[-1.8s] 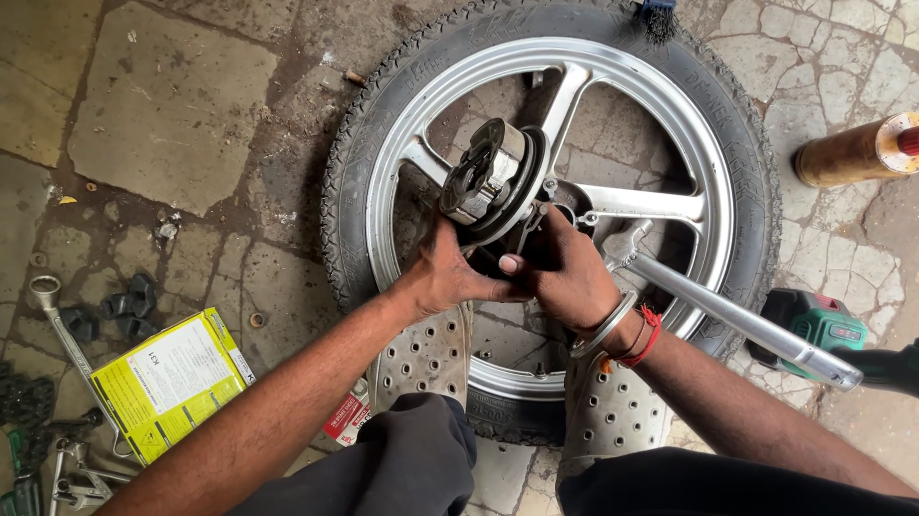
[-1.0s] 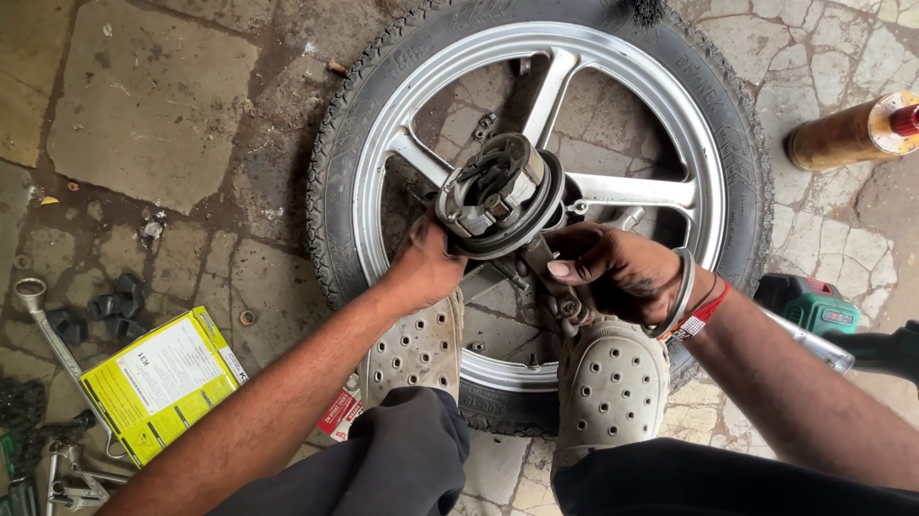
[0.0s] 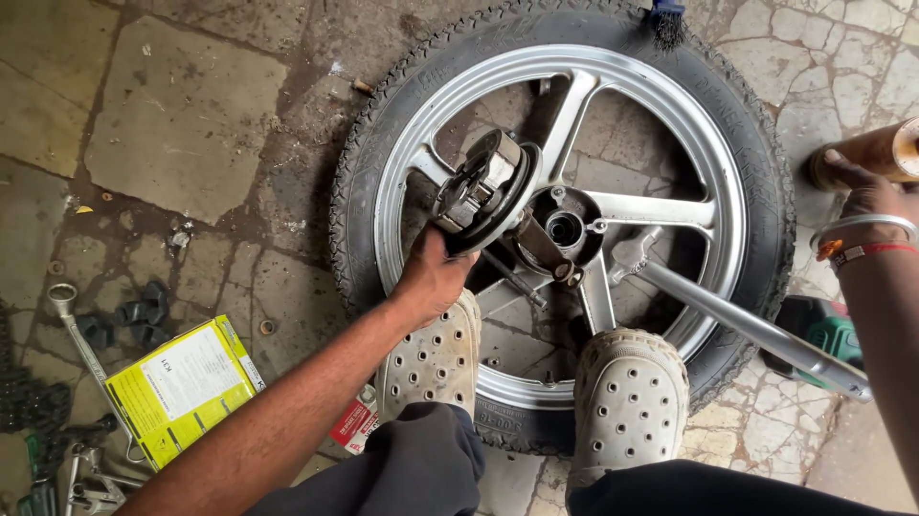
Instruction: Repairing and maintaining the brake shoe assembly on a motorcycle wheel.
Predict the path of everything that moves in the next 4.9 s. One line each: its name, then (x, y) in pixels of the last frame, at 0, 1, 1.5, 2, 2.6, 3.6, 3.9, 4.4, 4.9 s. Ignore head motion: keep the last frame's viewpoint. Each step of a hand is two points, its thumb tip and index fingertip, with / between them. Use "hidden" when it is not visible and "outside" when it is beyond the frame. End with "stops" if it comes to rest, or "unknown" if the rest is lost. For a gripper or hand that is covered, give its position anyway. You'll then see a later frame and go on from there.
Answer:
oil bottle with red nozzle: (778, 140) (587, 102) (586, 111) (881, 118) (875, 166) stops
left hand: (476, 248)/(465, 229) (469, 245)/(454, 223) (463, 248)/(449, 220) (464, 251)/(453, 231) (464, 245)/(448, 225) (466, 247)/(473, 226) (472, 250)/(483, 232) (463, 257)/(468, 232) (478, 277)/(479, 254)

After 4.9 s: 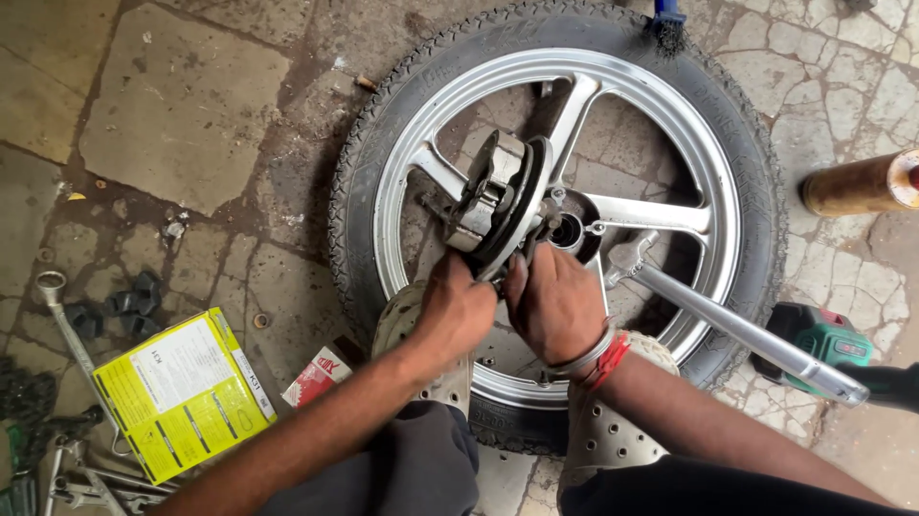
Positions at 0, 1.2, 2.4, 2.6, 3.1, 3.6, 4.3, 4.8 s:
round metal brake shoe assembly: (500, 202) (509, 202) (228, 60) (241, 46) (268, 66) stops
left hand: (481, 280)/(481, 256) (473, 284)/(461, 229) (263, 80)/(263, 76) (285, 74)/(280, 69) (350, 128)/(337, 121) (438, 228)/(443, 203) (443, 215)/(445, 202) (490, 263)/(513, 257)
right hand: (517, 258)/(531, 266) (537, 274)/(532, 298) (534, 311)/(559, 324) (531, 311)/(557, 317) (570, 299)/(593, 292) (582, 293)/(603, 281) stops

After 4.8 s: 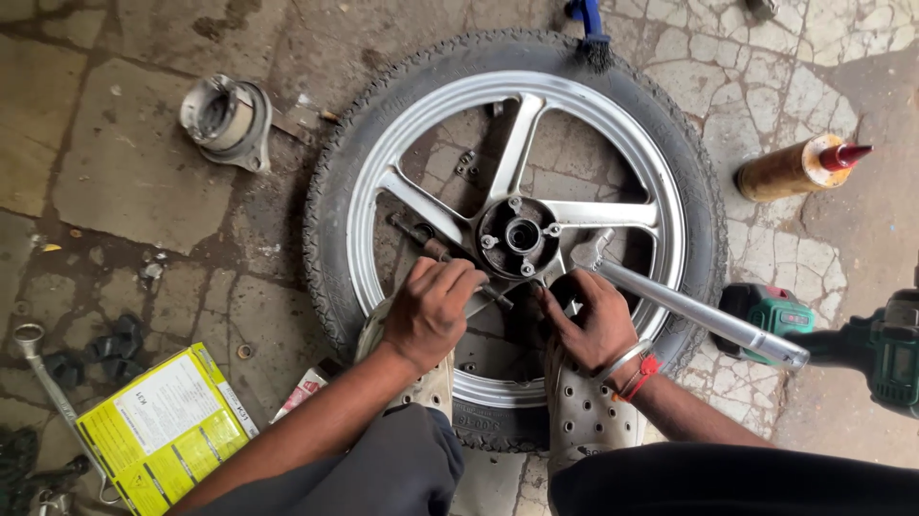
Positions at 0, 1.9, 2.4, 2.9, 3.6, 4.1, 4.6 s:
small red and white box: (303, 397) (303, 397) (208, 360) (154, 191) (169, 247) stops
yellow box with white label: (165, 427) (165, 427) (165, 427) (165, 427) (171, 420) (129, 453) (168, 442)
left hand: (452, 281)/(474, 272) (180, 443)/(132, 435) (245, 387)/(175, 350) (12, 222)/(118, 191) (195, 421)/(130, 340) (174, 437)/(131, 355) (157, 390)/(90, 376)

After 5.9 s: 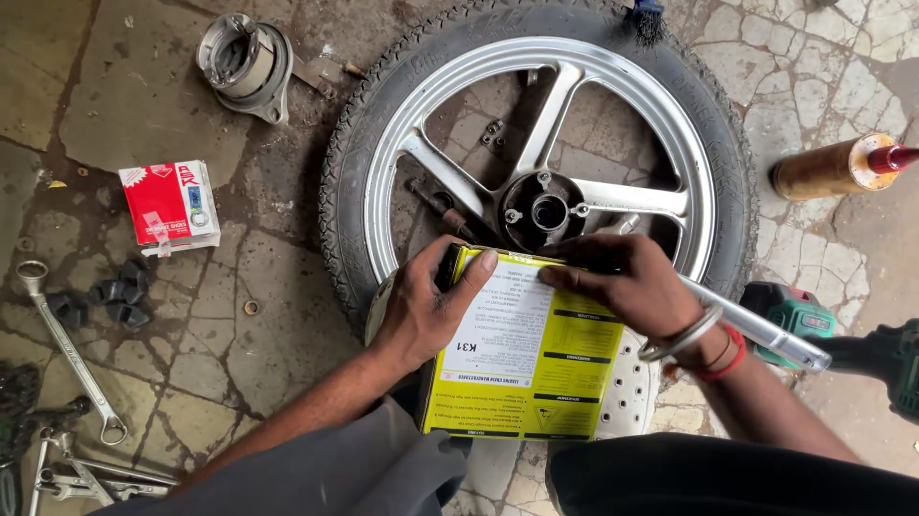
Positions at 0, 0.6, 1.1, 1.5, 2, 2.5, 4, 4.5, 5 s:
yellow box with white label: (526, 345) (523, 332) (517, 329) (510, 328) (523, 334) (534, 331) (508, 338) (509, 334) (504, 331)
left hand: (488, 263)/(480, 273) (497, 262)/(495, 254) (497, 262)/(495, 255) (493, 258)/(493, 260) (494, 256)/(491, 260) (498, 254)/(493, 255) (486, 254)/(480, 259) stops
right hand: (556, 274)/(555, 248) (557, 259)/(559, 267) (563, 270)/(536, 270) (581, 278)/(538, 257) (563, 286)/(529, 253) (532, 299)/(515, 286) (502, 323)/(522, 310) (496, 331)/(513, 311) (516, 299)/(539, 288)

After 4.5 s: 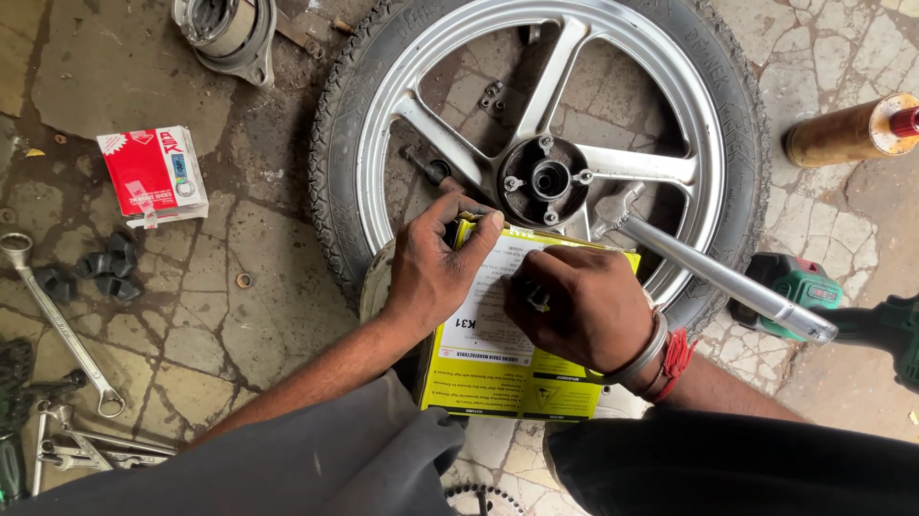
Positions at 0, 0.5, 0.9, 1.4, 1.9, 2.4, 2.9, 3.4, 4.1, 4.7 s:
left hand: (497, 222)/(488, 227) (496, 221)/(487, 226) (495, 219)/(487, 224) (494, 218)/(486, 223) (493, 214)/(483, 222) (490, 215)/(482, 220) (485, 211)/(478, 213) stops
right hand: (508, 307)/(526, 285) (529, 273)/(554, 262) (510, 295)/(531, 276) (526, 278)/(542, 246) (504, 294)/(522, 272) (511, 290)/(512, 271) (490, 287)/(516, 276) (487, 288)/(520, 259) (502, 291)/(518, 276) (489, 281)/(517, 258)

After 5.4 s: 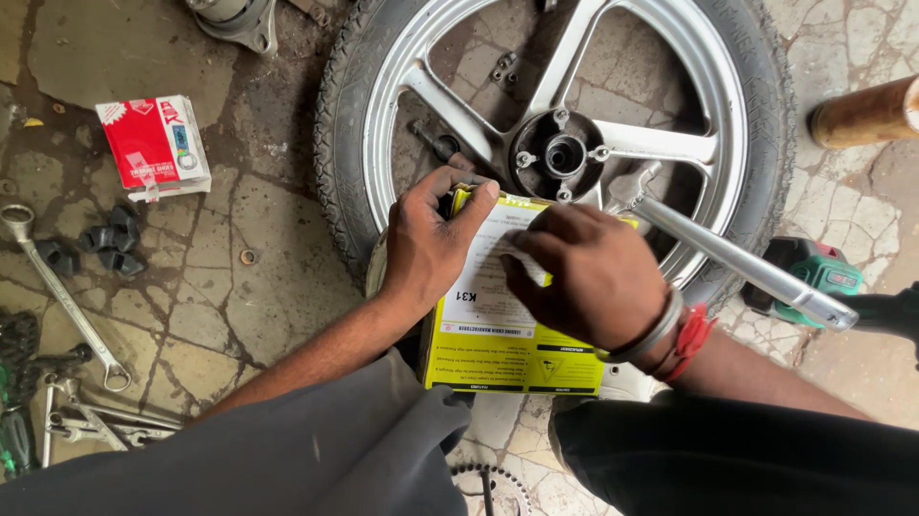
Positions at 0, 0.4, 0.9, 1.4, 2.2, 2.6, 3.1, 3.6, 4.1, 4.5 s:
right hand: (511, 266)/(516, 242) (502, 265)/(529, 243) (556, 191)/(582, 168) (514, 254)/(515, 229) (527, 233)/(554, 197) (507, 252)/(525, 241) (499, 243)/(521, 228) (500, 253)/(524, 217) (566, 185)/(585, 161) (510, 247)/(519, 229)

